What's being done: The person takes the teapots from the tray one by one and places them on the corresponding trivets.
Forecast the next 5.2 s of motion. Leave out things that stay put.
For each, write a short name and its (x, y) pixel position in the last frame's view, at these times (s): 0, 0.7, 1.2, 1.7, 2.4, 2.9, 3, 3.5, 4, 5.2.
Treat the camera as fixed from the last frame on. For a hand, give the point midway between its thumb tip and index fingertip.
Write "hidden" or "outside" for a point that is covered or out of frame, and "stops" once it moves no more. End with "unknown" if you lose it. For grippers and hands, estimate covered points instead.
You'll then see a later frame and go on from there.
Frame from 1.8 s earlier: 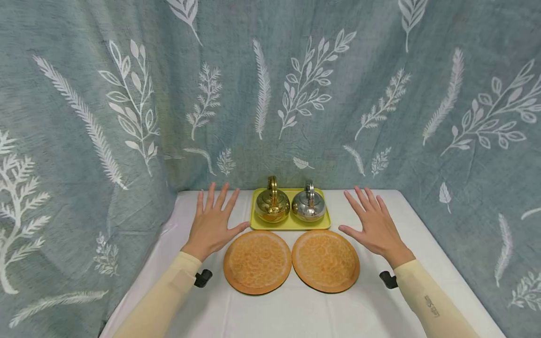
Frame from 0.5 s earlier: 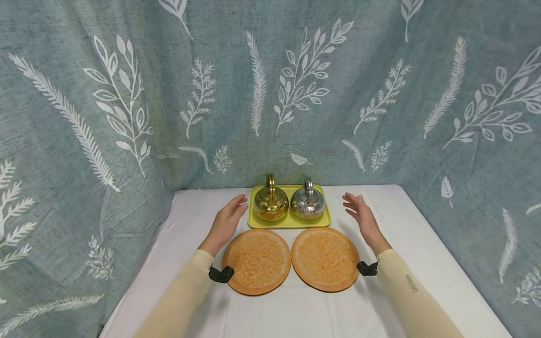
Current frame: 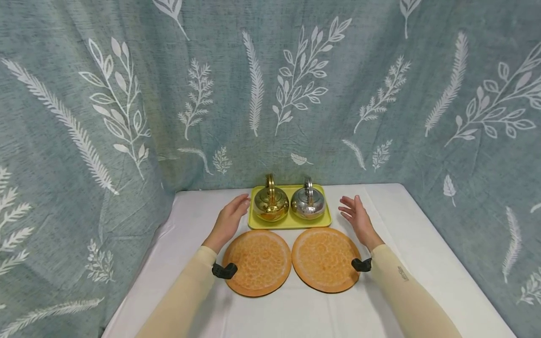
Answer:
gold teapot: (271, 202) (271, 202) (271, 202) (271, 202) (273, 203) (272, 204) (272, 204) (271, 206) (270, 209) (260, 222)
left hand: (239, 195) (247, 190) (255, 182) (262, 178) (266, 182) (265, 183) (265, 185) (263, 183) (262, 187) (251, 200)
right hand: (336, 195) (330, 202) (330, 204) (331, 205) (329, 205) stops

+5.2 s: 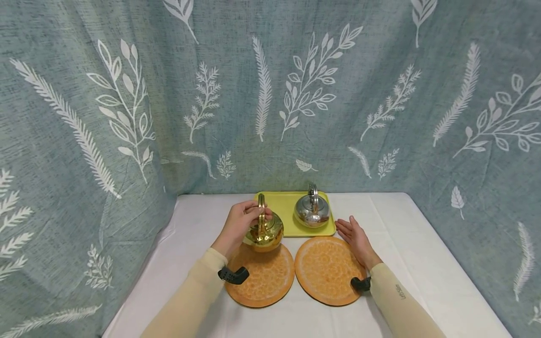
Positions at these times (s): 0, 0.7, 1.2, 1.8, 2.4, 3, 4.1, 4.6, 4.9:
gold teapot: (264, 228) (257, 238) (255, 245) (254, 253) (255, 260) (259, 260) (268, 264) stops
left hand: (256, 206) (250, 215) (249, 222) (247, 230) (249, 238) (245, 236) (298, 176) (299, 180) (298, 184)

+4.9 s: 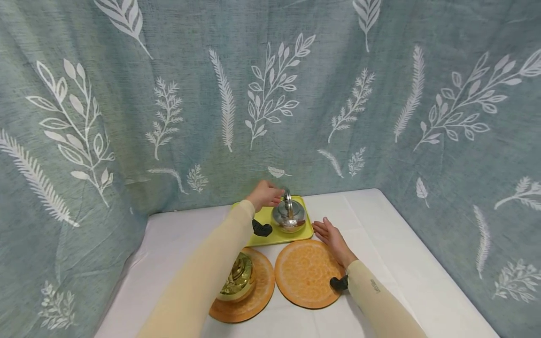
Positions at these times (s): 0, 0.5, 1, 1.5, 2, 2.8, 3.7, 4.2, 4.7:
silver teapot: (288, 214) (289, 214) (290, 214) (290, 214) (290, 214) (291, 214) (296, 223) (301, 231) (309, 242)
left hand: (271, 190) (275, 194) (281, 194) (281, 194) (281, 195) (282, 194) (287, 197) (294, 208) (301, 219)

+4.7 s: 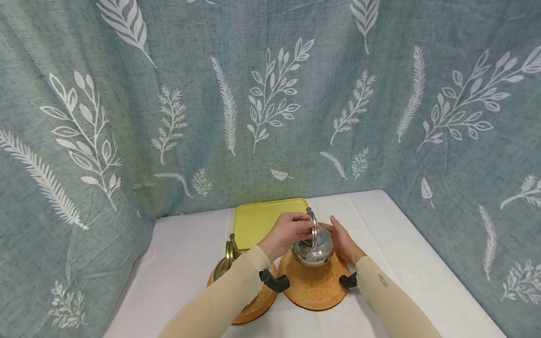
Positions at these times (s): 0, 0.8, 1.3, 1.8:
silver teapot: (312, 243) (314, 254) (315, 259) (314, 263)
left hand: (303, 220) (306, 231) (306, 237) (305, 243)

